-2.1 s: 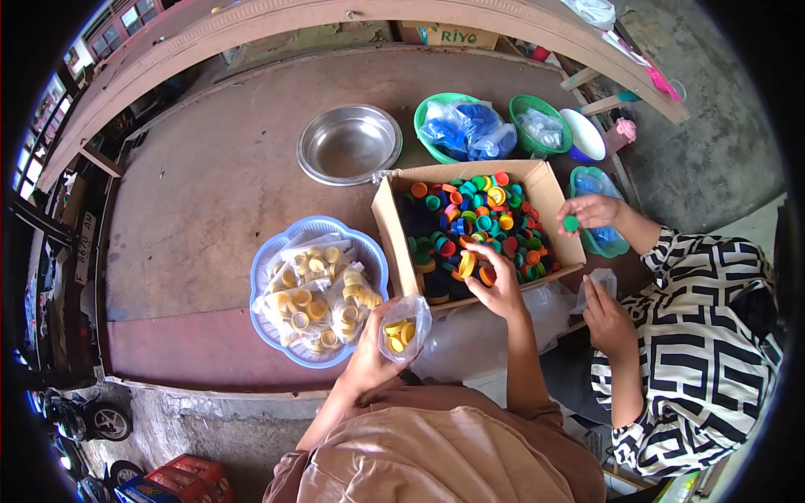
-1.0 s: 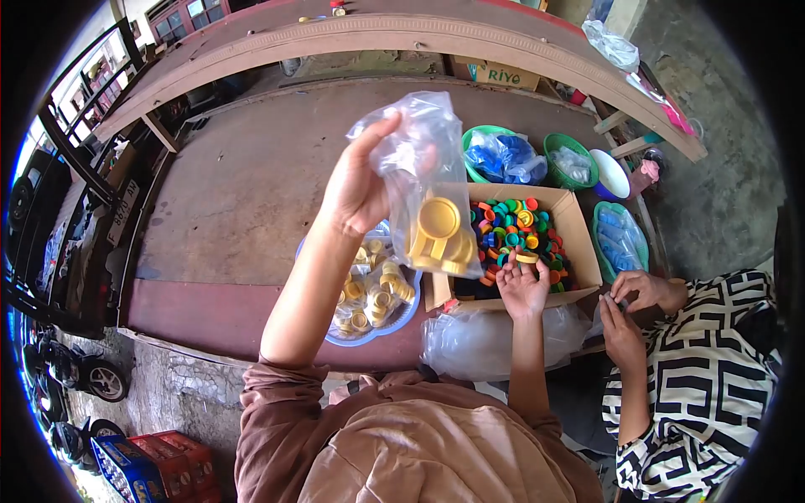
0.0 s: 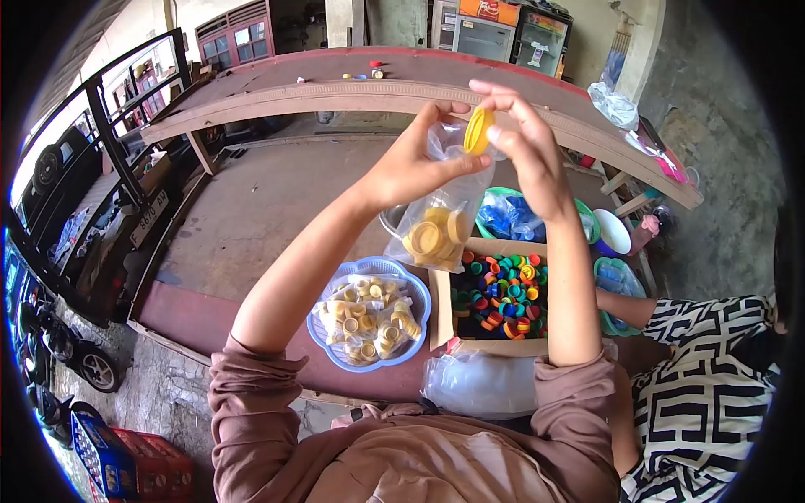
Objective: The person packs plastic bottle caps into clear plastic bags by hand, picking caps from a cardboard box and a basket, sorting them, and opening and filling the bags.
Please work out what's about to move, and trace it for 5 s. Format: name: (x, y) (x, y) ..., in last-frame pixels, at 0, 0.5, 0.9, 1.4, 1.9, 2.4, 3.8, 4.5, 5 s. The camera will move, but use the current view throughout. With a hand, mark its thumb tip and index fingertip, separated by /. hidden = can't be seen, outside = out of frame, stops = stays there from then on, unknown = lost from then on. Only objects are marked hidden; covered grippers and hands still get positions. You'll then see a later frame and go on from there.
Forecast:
clear plastic bag of yellow caps: (440, 201) (421, 201) (425, 179) (448, 181) (452, 206) (441, 235) (437, 346) (404, 358) (415, 352)
yellow bottle cap: (478, 131) (441, 159) hidden hidden hidden hidden hidden hidden hidden
left hand: (488, 169)/(463, 112) (469, 186)/(446, 98) (409, 143)/(405, 85) (387, 200)/(406, 169) (443, 270)/(449, 211) (423, 310)/(436, 246) (413, 349)/(431, 353) (407, 370)/(410, 362) (420, 373)/(401, 345)
right hand: (489, 129)/(483, 111) (447, 166)/(452, 154) (469, 139)/(451, 134) (483, 129)/(467, 123) (469, 148)/(466, 142) (458, 202)/(445, 175) (451, 346)/(448, 335) (459, 350)/(459, 342) (443, 313)/(446, 308)

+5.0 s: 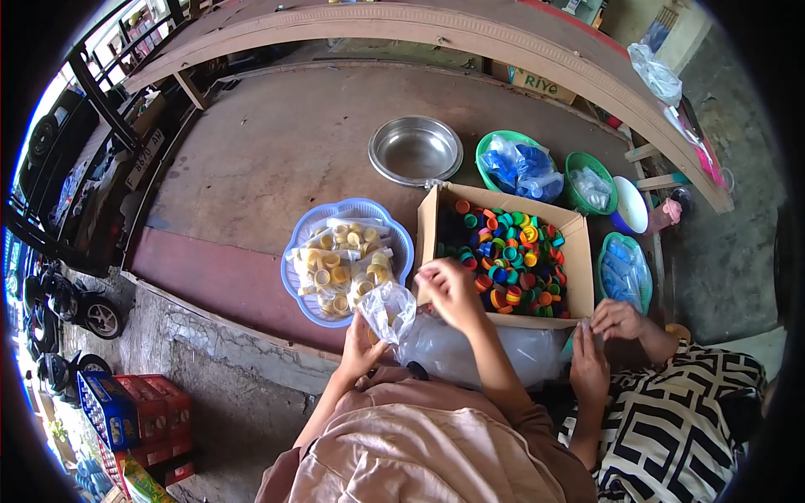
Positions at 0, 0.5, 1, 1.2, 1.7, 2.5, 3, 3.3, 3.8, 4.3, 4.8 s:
clear plastic bag of yellow caps: (387, 314) (422, 337) (418, 353) (415, 364) (400, 365) (395, 322) (377, 292) (356, 307) (344, 350) (320, 339) (305, 318)
left hand: (391, 337)/(374, 304) (404, 351)/(406, 329) (399, 367)/(396, 351) (385, 370)/(391, 358) (381, 366)/(386, 358) (361, 348)/(358, 354) (338, 331)/(347, 309) (344, 327)/(321, 282) (322, 344)/(327, 334) (286, 327)/(291, 323) (280, 318)/(277, 314)
right hand: (417, 280)/(423, 273) (429, 324)/(443, 322) (439, 356)/(441, 339) (438, 375)/(436, 362) (419, 386)/(417, 367) (546, 326)/(555, 298) (385, 323)/(381, 315) (371, 332)/(373, 321) (359, 358)/(363, 325) (368, 344)/(373, 337) (349, 315)/(342, 304)

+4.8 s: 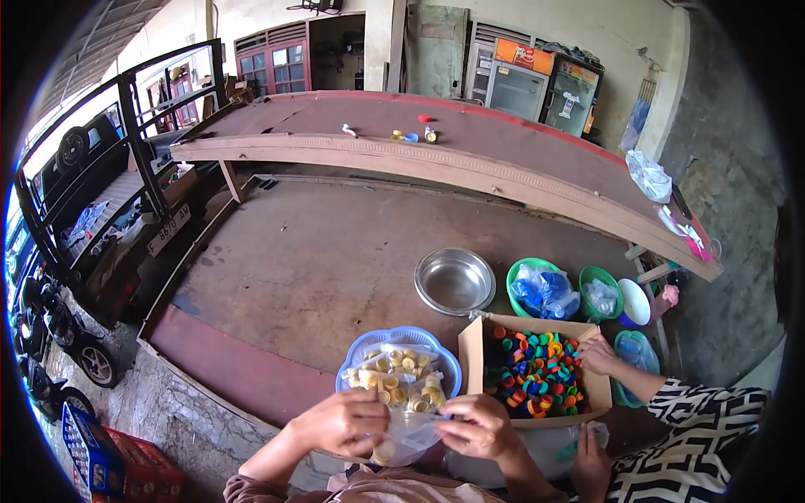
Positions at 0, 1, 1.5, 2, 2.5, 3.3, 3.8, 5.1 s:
clear plastic bag of yellow caps: (406, 436) (374, 420) (384, 434) (371, 441) (367, 450) (368, 474) (398, 425) (417, 354)
left hand: (384, 437)/(380, 433) (342, 412)/(346, 403) (354, 457)/(358, 448) (342, 440)/(349, 430) (334, 443)/(340, 434) (332, 472)/(337, 464) (372, 423)/(374, 418) (412, 338)/(386, 298)
right hand: (440, 431)/(439, 424) (402, 454)/(387, 447) (412, 439)/(411, 432) (401, 478)/(402, 472) (393, 478)/(395, 474) (396, 484)/(405, 426) (432, 414)/(423, 417) (391, 395)/(397, 381)

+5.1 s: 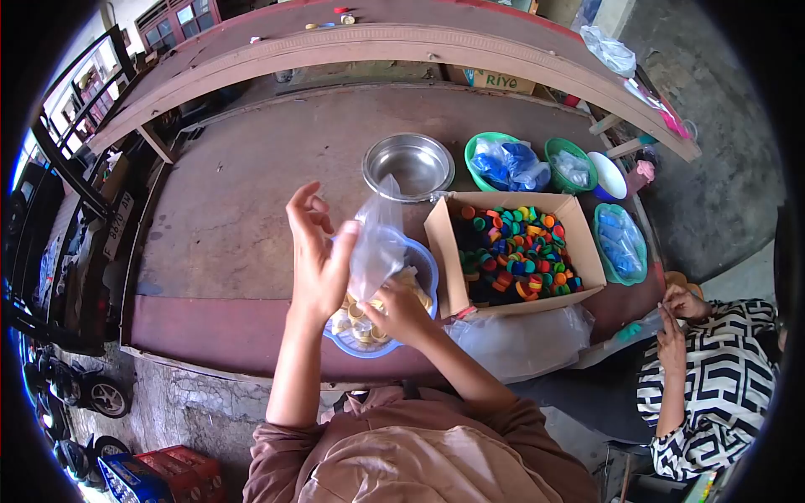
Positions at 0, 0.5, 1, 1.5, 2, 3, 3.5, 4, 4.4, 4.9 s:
clear plastic bag of yellow caps: (375, 249) (396, 257) (444, 244) (443, 253) (446, 240) (433, 241) (436, 235) (442, 248) (486, 268) (494, 272)
yellow bottle cap: hidden hidden (498, 270) (452, 225) hidden hidden hidden hidden hidden hidden
yellow bottle cap: hidden hidden hidden hidden hidden (521, 238) (529, 248) (527, 250) (531, 232) (541, 247)
orange bottle cap: hidden hidden hidden hidden hidden (519, 237) (523, 235) (526, 234) (528, 233) (543, 246)
left hand: (358, 226)/(317, 188) (381, 248)/(377, 238) (438, 237)/(431, 217) (431, 227)/(427, 220) (428, 225)/(423, 220) (414, 233)/(407, 227) (419, 228)/(411, 220) (430, 249)/(440, 230) (504, 252)/(530, 221) (521, 258)/(543, 233)
right hand: (361, 306)/(364, 288) (482, 275)/(491, 265) (495, 276)/(507, 262) (450, 241)/(456, 190) (478, 303)/(492, 298) (519, 253)/(529, 225) (529, 256)/(529, 237) (524, 248)/(526, 226) (539, 234)/(531, 213) (550, 245)/(540, 231)

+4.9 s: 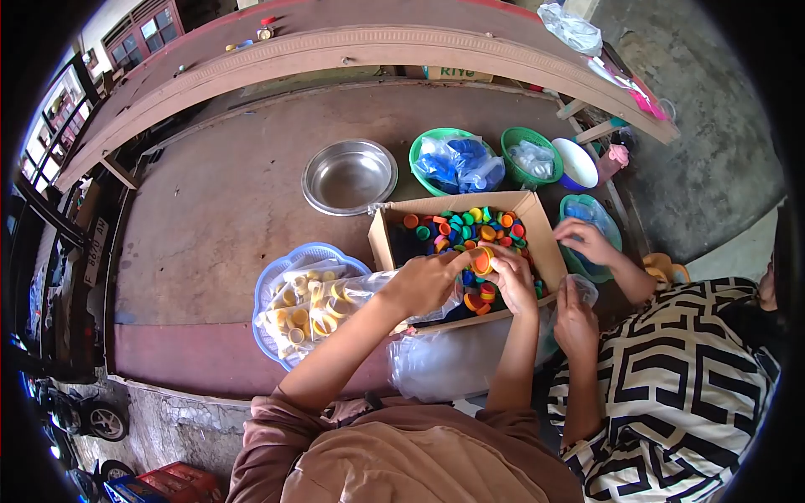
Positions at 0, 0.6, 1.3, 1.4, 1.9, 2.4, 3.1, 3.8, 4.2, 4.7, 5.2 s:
clear plastic bag of yellow caps: (421, 297) (419, 284) (349, 271) (345, 272) (337, 267) (345, 268) (302, 301) (308, 341) (300, 319) (310, 320) (314, 306)
yellow bottle cap: (482, 260) (504, 245) (373, 245) (354, 263) hidden hidden hidden hidden hidden hidden hidden
orange bottle cap: (481, 262) (444, 227) hidden hidden hidden hidden hidden hidden hidden hidden hidden
yellow bottle cap: hidden hidden hidden hidden hidden (444, 234) (305, 320) hidden hidden hidden hidden
left hand: (453, 279)/(476, 249) (440, 263)/(444, 240) (347, 246)/(334, 214) (341, 246)/(327, 212) (329, 247)/(317, 207) (339, 250)/(327, 206) (288, 262)/(270, 218) (318, 382)/(330, 338) (280, 345)/(287, 346) (275, 322)/(291, 330) (288, 337)/(293, 343)
right hand: (491, 258)/(481, 242) (501, 251)/(514, 227) (374, 262)/(383, 229) (362, 269)/(372, 232) (422, 304)/(414, 292) (424, 254)/(439, 214) (335, 314)/(333, 289) (338, 325)/(325, 315) (351, 305)/(363, 259) (334, 331)/(329, 326) (347, 329)/(338, 325)

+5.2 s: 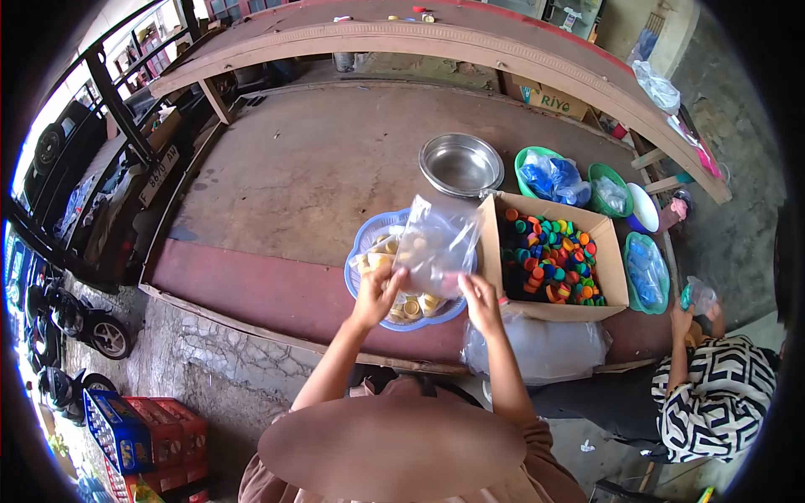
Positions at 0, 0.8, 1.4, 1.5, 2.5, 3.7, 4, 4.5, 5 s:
clear plastic bag of yellow caps: (436, 249) (425, 260) (431, 262) (440, 258) (426, 270) (426, 265) (429, 260) (425, 264) (427, 271)
left hand: (405, 270)/(403, 280) (395, 263)/(403, 273) (427, 237)/(414, 221) (462, 237)/(445, 224) (452, 244)/(471, 241) (457, 224)/(440, 220) outside/(410, 500) (409, 496)/(400, 474) (454, 244)/(462, 230)
right hand: (460, 278)/(448, 275) (456, 267)/(449, 265) (455, 265)/(455, 266) (453, 263)/(454, 263) (457, 268)/(453, 271) (458, 268)/(453, 271) (464, 261)/(458, 256) (459, 260)/(454, 254) (454, 268)/(450, 266)

